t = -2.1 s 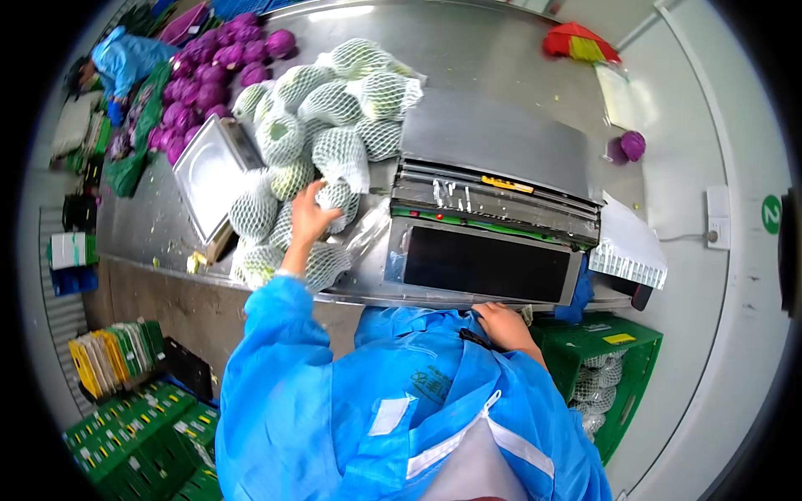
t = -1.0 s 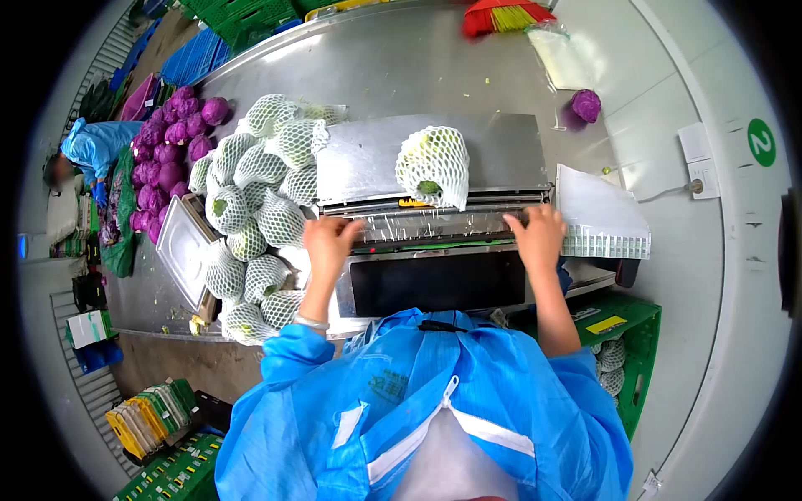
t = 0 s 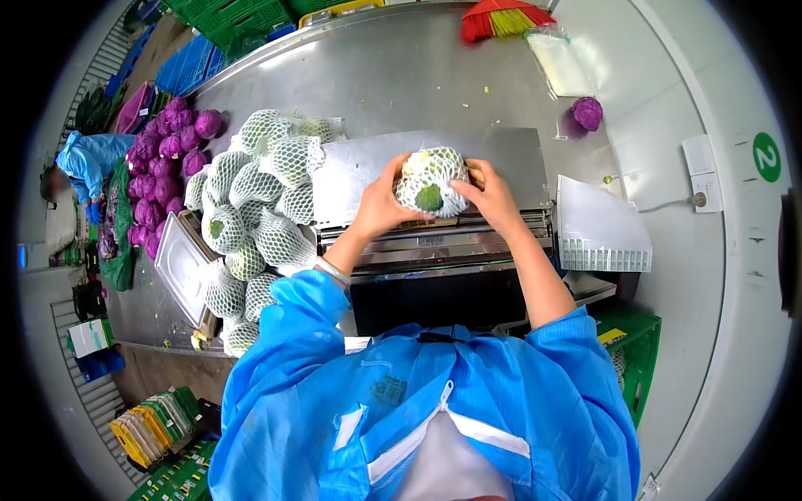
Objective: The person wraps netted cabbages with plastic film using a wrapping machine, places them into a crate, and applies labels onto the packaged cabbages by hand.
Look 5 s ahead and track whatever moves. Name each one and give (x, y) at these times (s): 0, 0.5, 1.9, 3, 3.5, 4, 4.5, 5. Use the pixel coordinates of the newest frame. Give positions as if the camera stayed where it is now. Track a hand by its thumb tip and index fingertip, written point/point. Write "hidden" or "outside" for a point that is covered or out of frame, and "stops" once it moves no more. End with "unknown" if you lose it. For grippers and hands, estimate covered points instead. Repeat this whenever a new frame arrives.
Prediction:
netted green cabbage: (432, 183) (442, 309) (446, 445) (572, 426) hidden hidden hidden hidden
netted green cabbage: (261, 296) (261, 296) hidden hidden (269, 291) (255, 268) (431, 171) (437, 186)
left hand: (433, 214)/(410, 158) (409, 297)/(422, 306) (494, 403)/(495, 402) (580, 439)/(592, 436) (287, 306)/(267, 285) (236, 283)/(237, 272) (395, 162)/(397, 156) (409, 208)/(396, 194)
right hand: (459, 181)/(466, 172) (473, 318)/(488, 321) (492, 446)/(493, 431) (563, 430)/(581, 428) (575, 391)/(586, 380) (451, 363)/(446, 356) (441, 219)/(466, 175) (454, 240)/(470, 185)

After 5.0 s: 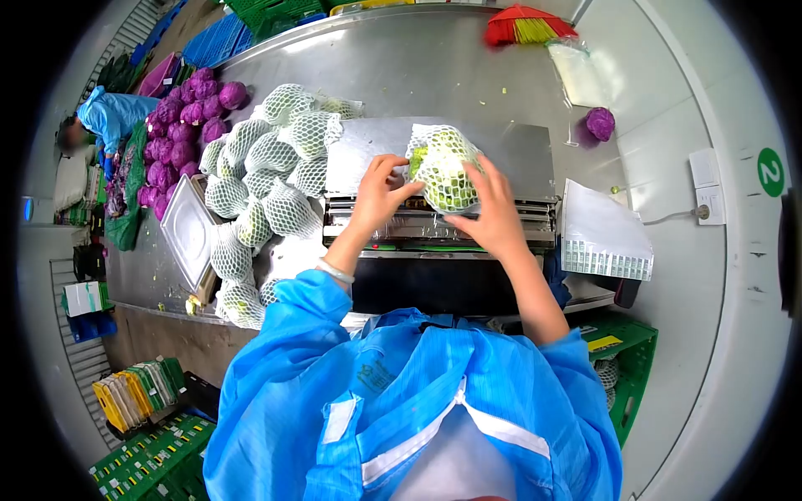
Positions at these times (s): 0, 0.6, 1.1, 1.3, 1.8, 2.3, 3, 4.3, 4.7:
netted green cabbage: (444, 168) (443, 164) (445, 167) (445, 167) (448, 147) (446, 175) (445, 295) (440, 446) (554, 439)
clear plastic film: hidden hidden (440, 228) (447, 228) (446, 169) hidden hidden hidden hidden
left hand: (414, 181)/(403, 167) (403, 178)/(396, 175) (373, 221)/(358, 226) (384, 221)/(376, 227) (408, 125)/(409, 129) (438, 202)/(427, 161) (391, 291)/(397, 309) (493, 396)/(489, 401) (577, 428)/(566, 425)
right hand: (454, 216)/(474, 162) (448, 211)/(462, 162) (518, 231)/(533, 229) (512, 227)/(518, 232) (491, 139)/(493, 140) (470, 194)/(473, 180) (489, 297)/(485, 313) (487, 452)/(491, 436) (545, 486)/(578, 478)

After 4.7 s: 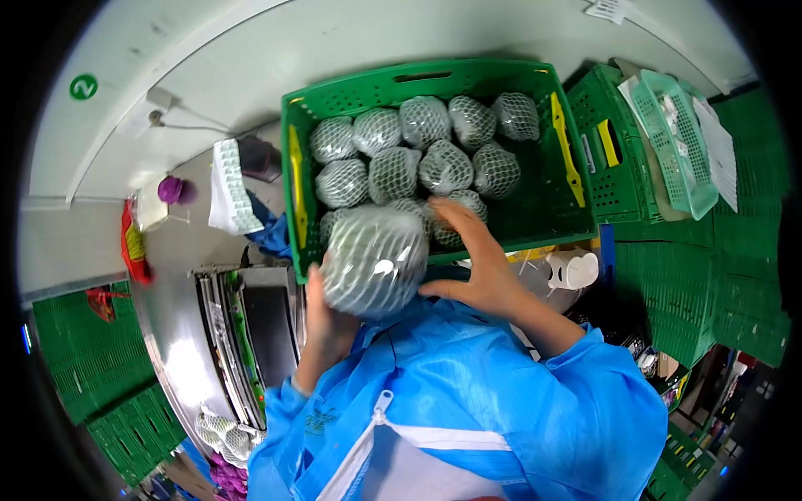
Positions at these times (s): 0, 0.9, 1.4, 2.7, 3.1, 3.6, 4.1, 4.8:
netted green cabbage: (375, 261) (525, 151) hidden hidden hidden hidden hidden hidden
netted green cabbage: (333, 449) (333, 449) (333, 449) (188, 381) (184, 373) (184, 373) (189, 366) (249, 380)
clear plastic film: hidden hidden hidden hidden (214, 376) (207, 385) (205, 360) hidden
left hand: (311, 267)/(351, 247) (495, 188)/(504, 159) (362, 226)/(343, 202) (208, 390)/(189, 404) (213, 406)/(204, 408) (218, 428)/(223, 429) (192, 382)/(192, 376) (244, 400)/(266, 387)
right hand: (421, 297)/(426, 216) (529, 173)/(528, 130) (489, 156)/(488, 125) (192, 386)/(179, 365) (189, 335)/(179, 316) (190, 330)/(193, 330) (178, 342)/(183, 335) (242, 367)/(249, 355)

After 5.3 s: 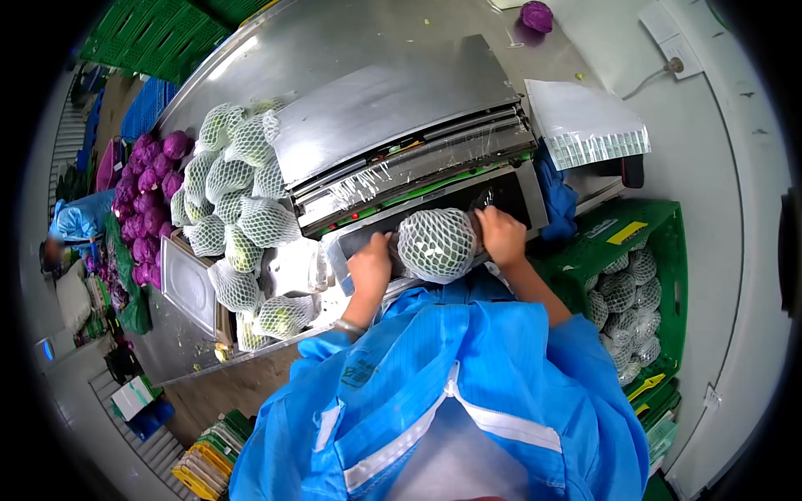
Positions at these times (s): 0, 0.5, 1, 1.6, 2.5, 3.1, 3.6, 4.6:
netted green cabbage: (436, 244) (458, 363) (527, 412) (632, 406) (608, 369) hidden hidden hidden
netted green cabbage: (286, 316) (286, 316) (286, 316) (286, 316) (286, 316) (289, 313) (263, 242) (403, 102)
left hand: (385, 239)/(380, 248) (450, 307)/(443, 305) (548, 350)/(542, 350) (641, 393)/(639, 386) (636, 381)/(651, 381) (294, 328)/(271, 302) (251, 246)/(255, 234) (346, 187)/(341, 198)
right hand: (479, 213)/(489, 221) (462, 315)/(449, 325) (558, 397)/(547, 373) (637, 420)/(646, 398) (603, 377)/(624, 365) (500, 335)/(499, 327) (405, 294)/(396, 272) (490, 140)/(497, 147)

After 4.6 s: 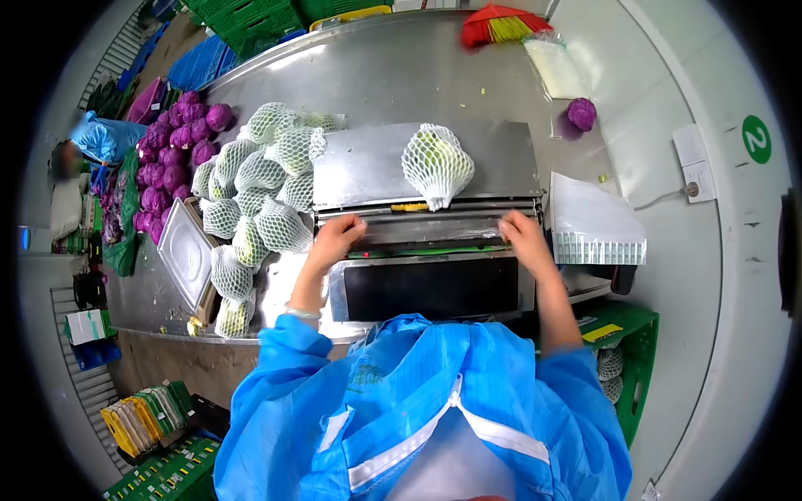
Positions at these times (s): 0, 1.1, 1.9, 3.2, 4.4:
netted green cabbage: (437, 164) (428, 268) (439, 291) (557, 491) (545, 475)
left hand: (364, 224)/(356, 232) (404, 243)/(414, 256) (417, 278)/(413, 275) (566, 486)/(570, 471) (503, 417)/(508, 415)
right hand: (502, 222)/(506, 229) (456, 278)/(468, 280) (473, 288)/(472, 289) outside/(575, 500) (470, 444)/(467, 437)

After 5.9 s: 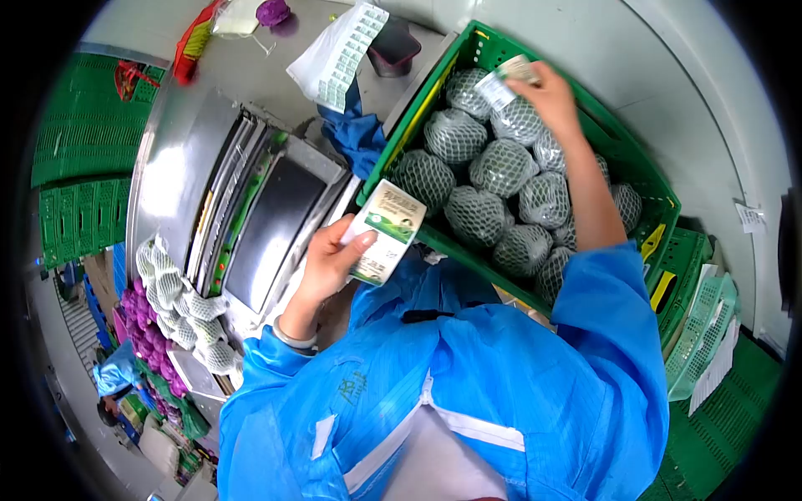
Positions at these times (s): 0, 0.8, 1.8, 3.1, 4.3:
stack of product labels: (382, 232) (407, 204) (373, 226) (445, 236) (441, 209)
green and white label: (504, 83) (474, 90) stops
green and white label: hidden (415, 213) (459, 138) stops
green and white label: hidden hidden (407, 216) (449, 180) hidden
green and white label: hidden hidden hidden (457, 240) (524, 161)
left hand: (373, 236)/(379, 233) (404, 192)/(398, 195) (365, 215)/(357, 221) (447, 223)/(456, 220) (451, 185)/(448, 180)
right hand: (510, 80)/(520, 72) (427, 186)/(434, 180) (426, 203)/(430, 192) (485, 237)/(493, 214) (469, 202)/(470, 192)

